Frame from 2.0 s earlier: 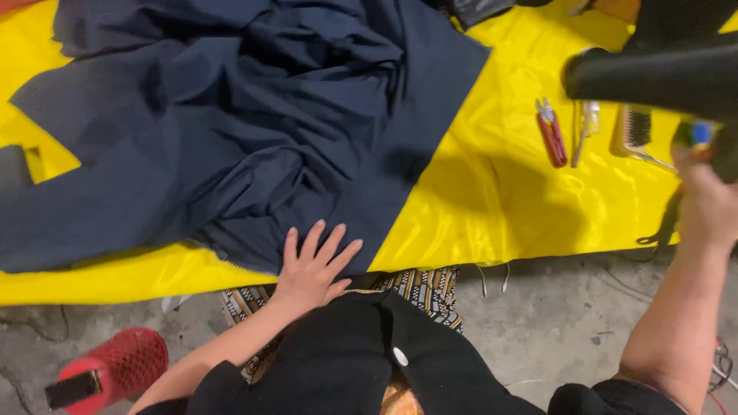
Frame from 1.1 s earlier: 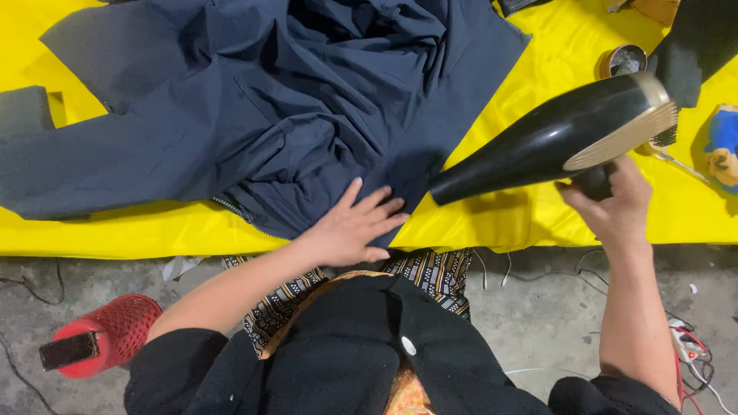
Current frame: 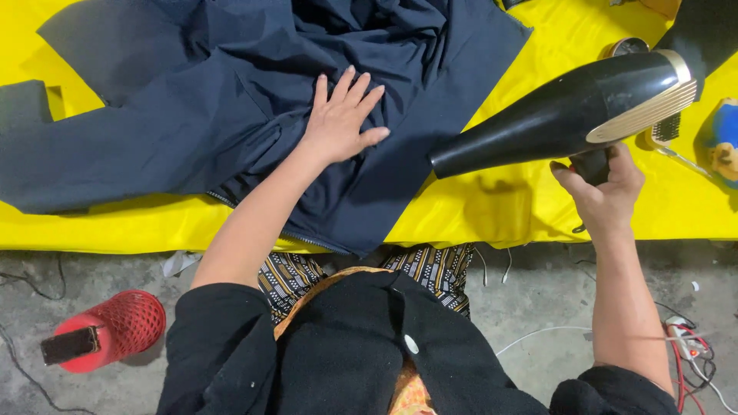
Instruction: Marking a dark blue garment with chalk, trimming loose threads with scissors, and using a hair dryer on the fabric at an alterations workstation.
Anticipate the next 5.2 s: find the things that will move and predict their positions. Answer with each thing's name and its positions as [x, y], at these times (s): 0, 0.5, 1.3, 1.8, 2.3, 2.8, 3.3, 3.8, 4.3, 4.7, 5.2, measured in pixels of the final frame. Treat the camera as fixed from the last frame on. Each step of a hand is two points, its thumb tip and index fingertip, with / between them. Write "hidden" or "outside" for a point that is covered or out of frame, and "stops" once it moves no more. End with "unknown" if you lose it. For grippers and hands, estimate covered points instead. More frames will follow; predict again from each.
black and gold hair dryer: [582, 113] [661, 74] outside outside outside outside outside outside outside outside hidden
flat dark gray block: hidden hidden outside outside outside outside outside [661, 228] [554, 285] hidden hidden
blue and tan patterned cloth: [725, 141] [725, 141] [725, 141] [725, 141] [725, 141] outside outside outside stops
left hand: [389, 135]/[384, 89] [393, 252]/[405, 202] [381, 226]/[385, 173] [379, 229]/[384, 177] [381, 228]/[384, 178] [383, 227]/[387, 175] [385, 228]/[388, 176] [388, 225]/[387, 175] [390, 222]/[388, 172] [387, 222]/[392, 173] [358, 230]/[352, 190]
right hand: [561, 152]/[585, 135] [592, 129]/[608, 125] outside outside unknown

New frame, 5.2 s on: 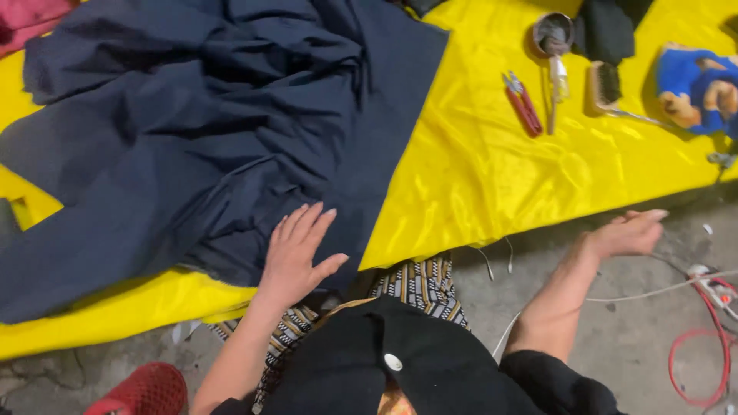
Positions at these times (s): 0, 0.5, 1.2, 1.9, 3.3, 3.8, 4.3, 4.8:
dark blue jacket: [236, 127] [277, 121] [302, 129] [301, 127] [294, 117] [291, 129] [292, 120] [288, 121]
left hand: [340, 253]/[328, 215] [255, 240]/[244, 224] [295, 254]/[291, 252] [322, 261]/[299, 228] [317, 182]/[304, 126] [329, 174]/[323, 177] [338, 183]/[335, 143] [332, 168]/[303, 108]
right hand: [661, 212]/[635, 219] [409, 86]/[438, 52] [381, 116]/[381, 90] [263, 219]/[210, 197] [380, 208]/[382, 216] [355, 120]/[352, 93] [378, 64]/[365, 54] [338, 163]/[349, 116]

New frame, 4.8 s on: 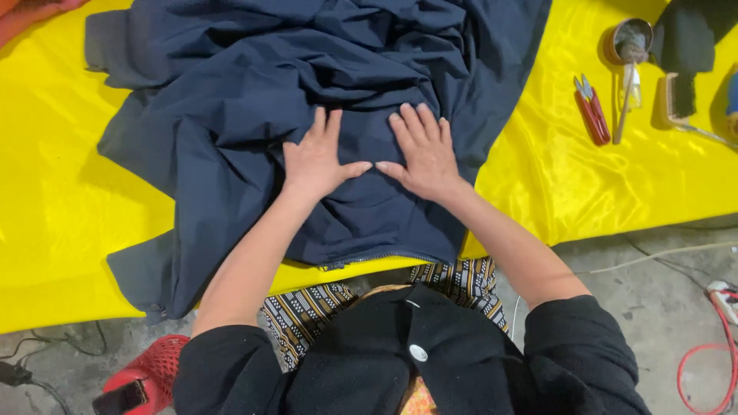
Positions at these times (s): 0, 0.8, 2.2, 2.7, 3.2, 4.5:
wooden stick with gray cloth tip: [625, 92] [629, 42] [396, 127] [413, 123] [469, 136] [457, 134]
left hand: [369, 170]/[339, 107] [366, 180]/[336, 112] [345, 166]/[318, 108] [348, 167]/[317, 100] [352, 173]/[331, 108] [350, 170]/[320, 109]
right hand: [376, 165]/[389, 117] [599, 63]/[611, 33] [353, 139]/[342, 132] [374, 149]/[361, 144] [421, 163]/[404, 153] [411, 157]/[395, 150]

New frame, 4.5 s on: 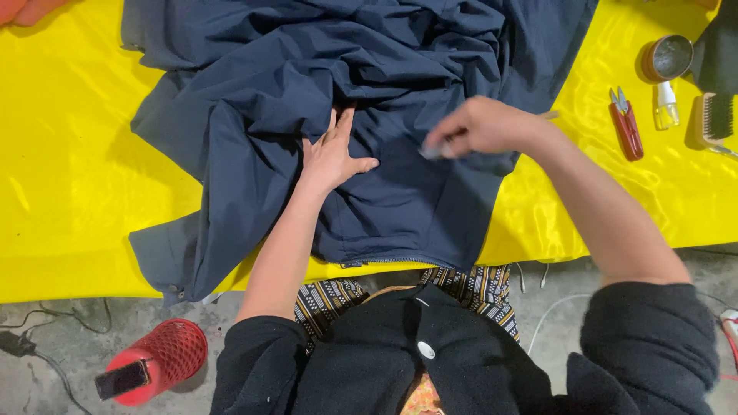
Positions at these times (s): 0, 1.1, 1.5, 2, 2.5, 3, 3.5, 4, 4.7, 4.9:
wooden stick with gray cloth tip: [487, 134] [441, 124] [452, 128] [419, 120] [528, 126] [512, 110] [448, 112] [504, 126] [705, 66] [690, 60]
right hand: [438, 153]/[422, 145] [404, 148]/[389, 139] [415, 144]/[402, 131] [382, 140]/[371, 133] [477, 153]/[462, 148] [457, 124]/[444, 113] [404, 135]/[387, 127] [460, 143]/[446, 127] [677, 55]/[691, 49] [643, 53]/[682, 55]

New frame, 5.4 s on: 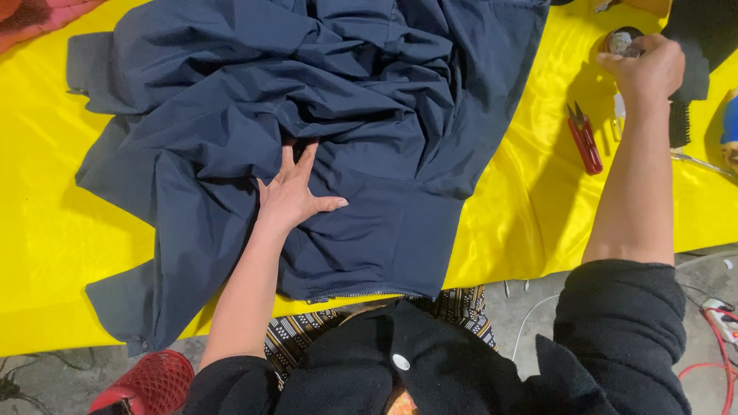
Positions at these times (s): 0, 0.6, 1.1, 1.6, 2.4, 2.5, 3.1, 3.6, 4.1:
wooden stick with gray cloth tip: [630, 48] [489, 126] [401, 164] [471, 167] [428, 177] [386, 177] [371, 176] [447, 191] [453, 206]
left hand: [344, 198]/[312, 140] [343, 200]/[312, 140] [332, 203]/[305, 137] [343, 208]/[316, 139] [346, 209]/[307, 137] [341, 208]/[305, 134] [337, 210]/[298, 131] [339, 213]/[315, 144] [345, 213]/[320, 150]
right hand: [605, 48]/[630, 47] [481, 110]/[464, 93] [373, 188]/[365, 181] [430, 172]/[419, 160] [391, 164]/[379, 147] [354, 168]/[339, 153] [340, 174]/[332, 172] [411, 205]/[394, 199] [420, 209]/[403, 194]

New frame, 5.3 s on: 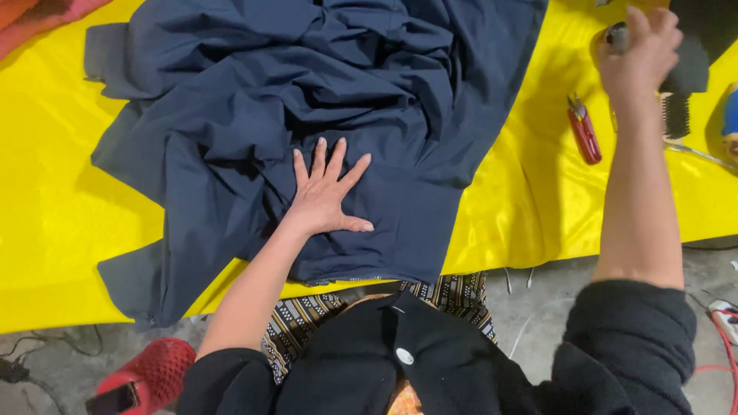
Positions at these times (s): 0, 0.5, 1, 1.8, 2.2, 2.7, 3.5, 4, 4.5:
wooden stick with gray cloth tip: [623, 48] [633, 89] stops
small clear spray bottle: [622, 111] [622, 111] [622, 111] [622, 111] [622, 111] [608, 99] [359, 144] [351, 124] [394, 133]
left hand: [372, 227]/[367, 156] [352, 222]/[317, 161] [352, 221]/[313, 163] [318, 227]/[296, 194] [254, 300]/[261, 282] [270, 256]/[276, 261] [310, 238]/[303, 237] [346, 204]/[304, 141] [346, 204]/[314, 141]
right hand: [601, 47]/[629, 17] [363, 157]/[362, 125] [350, 196]/[346, 159] [502, 149]/[508, 135] [645, 108]/[643, 106] [607, 96]/[635, 96] [365, 142]/[344, 119] [337, 134]/[336, 116] [381, 141]/[372, 115]

